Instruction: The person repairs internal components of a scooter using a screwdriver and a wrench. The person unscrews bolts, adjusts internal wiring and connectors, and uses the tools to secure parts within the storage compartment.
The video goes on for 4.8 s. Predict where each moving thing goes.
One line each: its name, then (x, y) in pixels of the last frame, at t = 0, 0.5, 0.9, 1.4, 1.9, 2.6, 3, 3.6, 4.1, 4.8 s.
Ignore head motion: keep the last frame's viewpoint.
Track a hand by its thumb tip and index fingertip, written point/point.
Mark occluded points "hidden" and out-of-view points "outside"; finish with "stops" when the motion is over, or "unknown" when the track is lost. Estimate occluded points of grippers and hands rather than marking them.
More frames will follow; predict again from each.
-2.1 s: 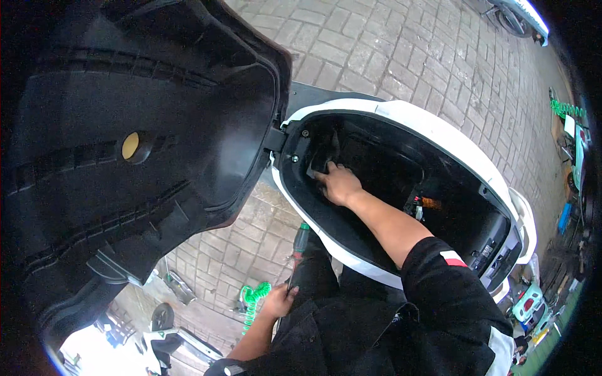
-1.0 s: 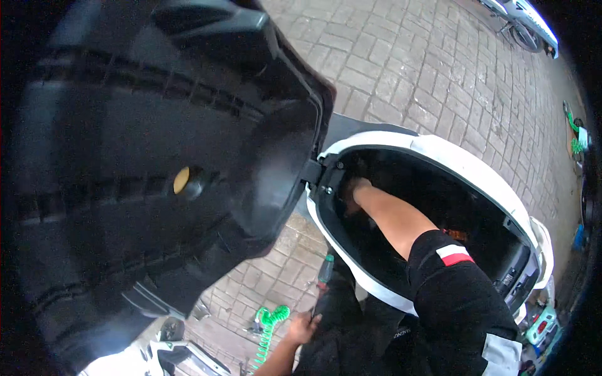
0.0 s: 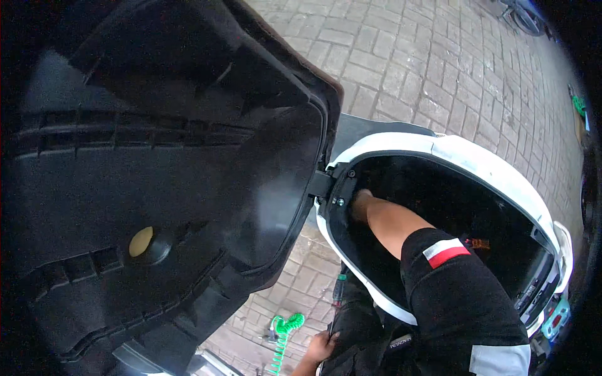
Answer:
green and red handled screwdriver: (336, 305) (336, 304) (308, 289) (309, 278) (293, 291) (385, 261) (469, 256) (407, 258) (304, 311) hidden
left hand: (340, 333)/(331, 339) (339, 332)/(331, 337) (323, 315)/(324, 321) (318, 312)/(328, 307) (316, 313)/(322, 316) (329, 336)/(326, 331) (299, 200)/(289, 192) (307, 226)/(302, 220) (296, 331)/(292, 330) (288, 201)/(284, 199)
right hand: (357, 215)/(352, 210) (357, 215)/(353, 208) (363, 236)/(363, 205) (340, 354)/(321, 328) (333, 332)/(325, 313) (366, 281)/(356, 284) (453, 274)/(436, 273) (388, 282)/(382, 278) (354, 336)/(359, 326) (435, 253)/(446, 235)

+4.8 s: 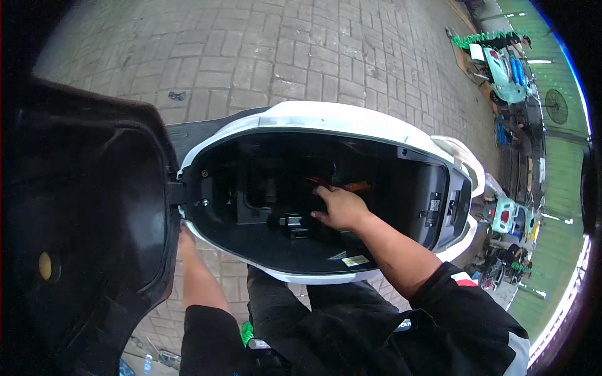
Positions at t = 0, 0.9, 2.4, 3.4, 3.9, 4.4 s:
orange connector with red cable: (354, 187) (340, 187) (340, 195) (289, 193) (260, 221) (260, 221)
left hand: (180, 219)/(176, 218) (319, 240)/(314, 231) (340, 203)/(334, 197) (293, 196)/(287, 192) (328, 211)/(327, 193) (327, 206)/(329, 197)
right hand: (319, 213)/(324, 195) (352, 190)/(346, 190) (349, 196)/(349, 194) (354, 198)/(355, 195) (343, 216)/(345, 205) (337, 205)/(340, 198)

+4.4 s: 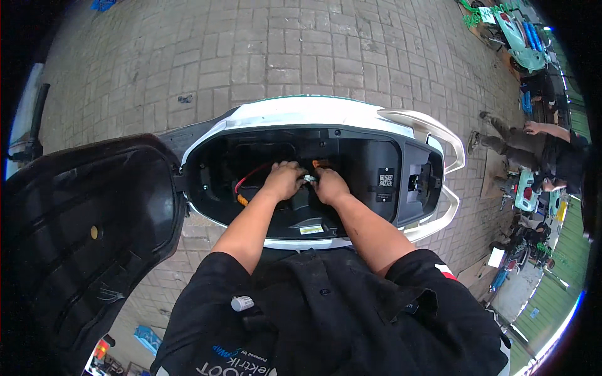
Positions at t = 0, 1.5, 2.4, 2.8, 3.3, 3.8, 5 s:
left hand: (302, 182)/(304, 173) (282, 191)/(277, 186) (329, 231)/(327, 213) (287, 223)/(273, 213) (215, 221)/(207, 217) (197, 203)/(193, 202) (286, 271)/(280, 265)
right hand: (313, 180)/(317, 173) (372, 195)/(378, 191) (424, 165)/(433, 155) (429, 158)/(435, 152) (436, 184)/(452, 173) (435, 187)/(453, 175) (391, 232)/(386, 201)

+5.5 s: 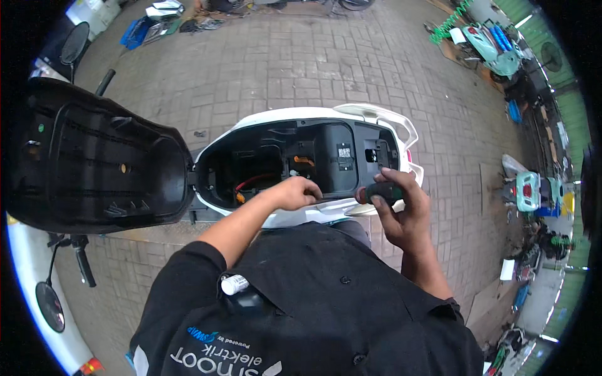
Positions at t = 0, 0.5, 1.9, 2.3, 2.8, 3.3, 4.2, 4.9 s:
green and red handled screwdriver: (363, 195) (355, 197) (370, 201) (370, 202) (370, 202) (339, 214) (354, 189) (342, 199)
left hand: (313, 202)/(317, 197) (312, 198)/(322, 198) (322, 204)/(328, 199) (324, 206)/(327, 202) (325, 206)/(328, 199) (308, 190)/(321, 184) (339, 200)/(338, 186) (325, 205)/(333, 197)
right hand: (374, 197)/(384, 171) (354, 196)/(362, 171) (374, 201)/(387, 178) (375, 202)/(388, 181) (374, 202)/(388, 181) (348, 219)/(372, 214) (345, 217)/(356, 182) (322, 204)/(322, 197)

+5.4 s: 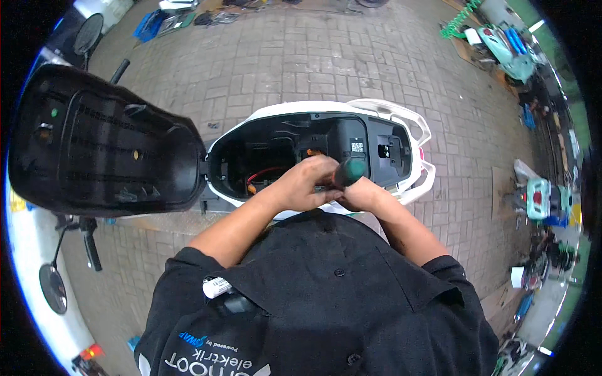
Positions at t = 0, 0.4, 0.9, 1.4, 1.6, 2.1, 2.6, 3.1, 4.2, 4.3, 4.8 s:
green and red handled screwdriver: (342, 176) (307, 183) (306, 183) (308, 185) (308, 181) (321, 175) (351, 145) (363, 136) (343, 80) stops
left hand: (336, 196)/(342, 174) (328, 192)/(316, 184) (327, 192)/(322, 183) (324, 189)/(317, 176) (334, 184)/(326, 171) (333, 190)/(324, 166) (305, 201)/(293, 184) (305, 194)/(299, 187) (269, 202)/(271, 203) stops
right hand: (331, 195)/(326, 191) (322, 199)/(314, 193) (320, 195)/(314, 194) (321, 193)/(318, 191) (321, 194)/(318, 191) (325, 191)/(321, 187) (330, 173)/(325, 171) (335, 164)/(330, 167) (324, 98)/(327, 102) stops

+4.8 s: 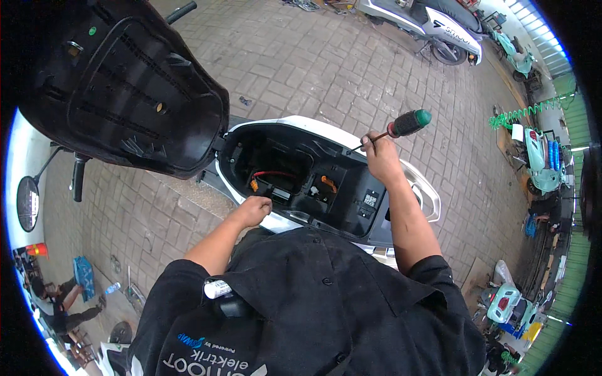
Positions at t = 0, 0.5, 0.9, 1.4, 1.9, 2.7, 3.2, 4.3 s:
green and red handled screwdriver: (392, 131) (383, 134) (379, 123) (384, 116) (384, 128) (387, 125) stops
left hand: (268, 208)/(268, 210) (279, 197)/(272, 202) (393, 140)/(396, 108) (392, 137)/(393, 118) (375, 141)/(377, 132) (375, 136)/(377, 131) stops
right hand: (366, 139)/(366, 143) (360, 142)/(362, 145) (357, 143)/(355, 137) (390, 105)/(399, 100) (395, 124)/(392, 108) (393, 108)/(408, 114) (402, 118)/(409, 109) (395, 126)/(400, 111)

